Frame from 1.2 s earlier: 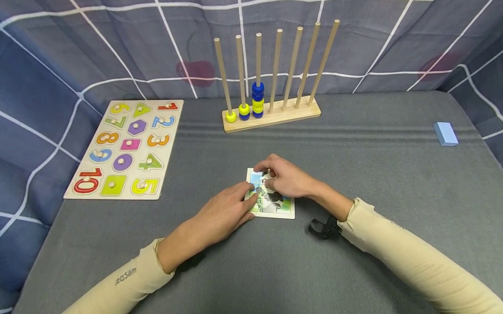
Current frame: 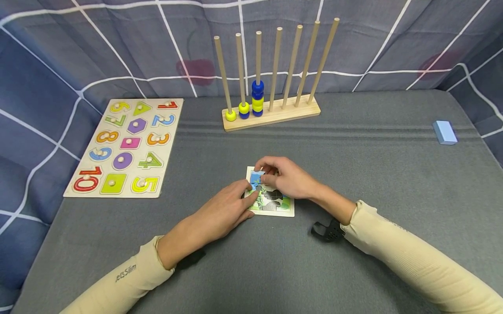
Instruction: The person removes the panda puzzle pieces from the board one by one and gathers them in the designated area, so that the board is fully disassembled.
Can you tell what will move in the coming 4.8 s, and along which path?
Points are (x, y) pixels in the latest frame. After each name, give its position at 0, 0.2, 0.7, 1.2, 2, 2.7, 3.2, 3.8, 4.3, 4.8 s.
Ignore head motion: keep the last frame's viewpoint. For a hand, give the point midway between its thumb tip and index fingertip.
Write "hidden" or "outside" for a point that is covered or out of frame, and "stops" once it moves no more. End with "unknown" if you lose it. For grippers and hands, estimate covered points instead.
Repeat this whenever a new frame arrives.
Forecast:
blue sky corner puzzle piece: (256, 177) (257, 177) (260, 174) (270, 169) (306, 177) (319, 177) stops
right hand: (256, 176) (258, 175) (261, 171) (272, 167) (307, 174) (319, 174) (318, 175) (318, 175) (318, 175) (310, 175)

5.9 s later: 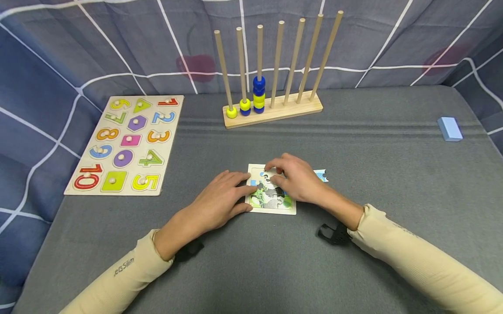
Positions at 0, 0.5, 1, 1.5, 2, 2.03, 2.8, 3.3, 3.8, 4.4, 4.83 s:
white panda forehead puzzle piece: (269, 174) (269, 174) (269, 174) (270, 174) (269, 174) (269, 174) (270, 173) (270, 174) (269, 172) (275, 172) (290, 176)
right hand: (266, 176) (264, 176) (266, 176) (266, 174) (267, 173) (267, 173) (267, 174) (267, 173) (266, 171) (273, 172) (291, 175)

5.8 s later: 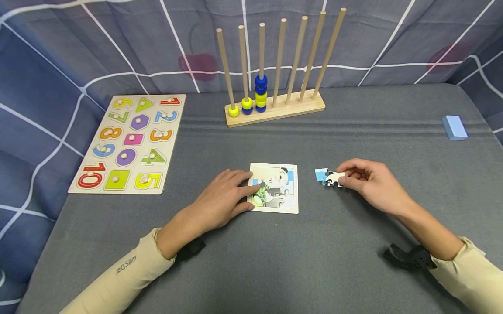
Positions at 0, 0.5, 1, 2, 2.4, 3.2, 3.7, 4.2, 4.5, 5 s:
white panda forehead puzzle piece: (335, 178) (344, 175) stops
right hand: (337, 177) (347, 175) (347, 175) (348, 174) (344, 174) (294, 174) (284, 172) stops

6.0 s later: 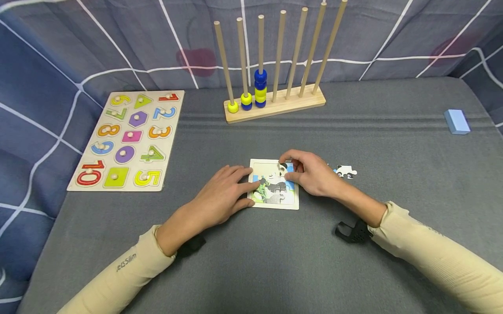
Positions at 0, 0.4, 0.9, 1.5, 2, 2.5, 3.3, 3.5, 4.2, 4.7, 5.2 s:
panda ear and sky corner puzzle piece: (286, 169) (286, 168) (287, 167) (295, 168) (311, 170) (338, 172) (367, 169) (369, 171) stops
right hand: (281, 171) (281, 169) (283, 167) (292, 169) (306, 171) (334, 172) (364, 170) (367, 172) (372, 172) stops

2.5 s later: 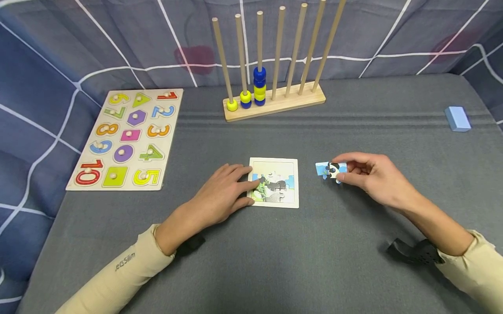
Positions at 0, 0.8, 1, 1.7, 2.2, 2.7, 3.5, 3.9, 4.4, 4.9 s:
panda ear and sky corner puzzle piece: (338, 170) (367, 168) (369, 169) stops
right hand: (334, 171) (364, 168) (367, 170) (372, 170) (371, 171) (371, 170) (320, 180) (283, 182) (267, 181) (263, 183)

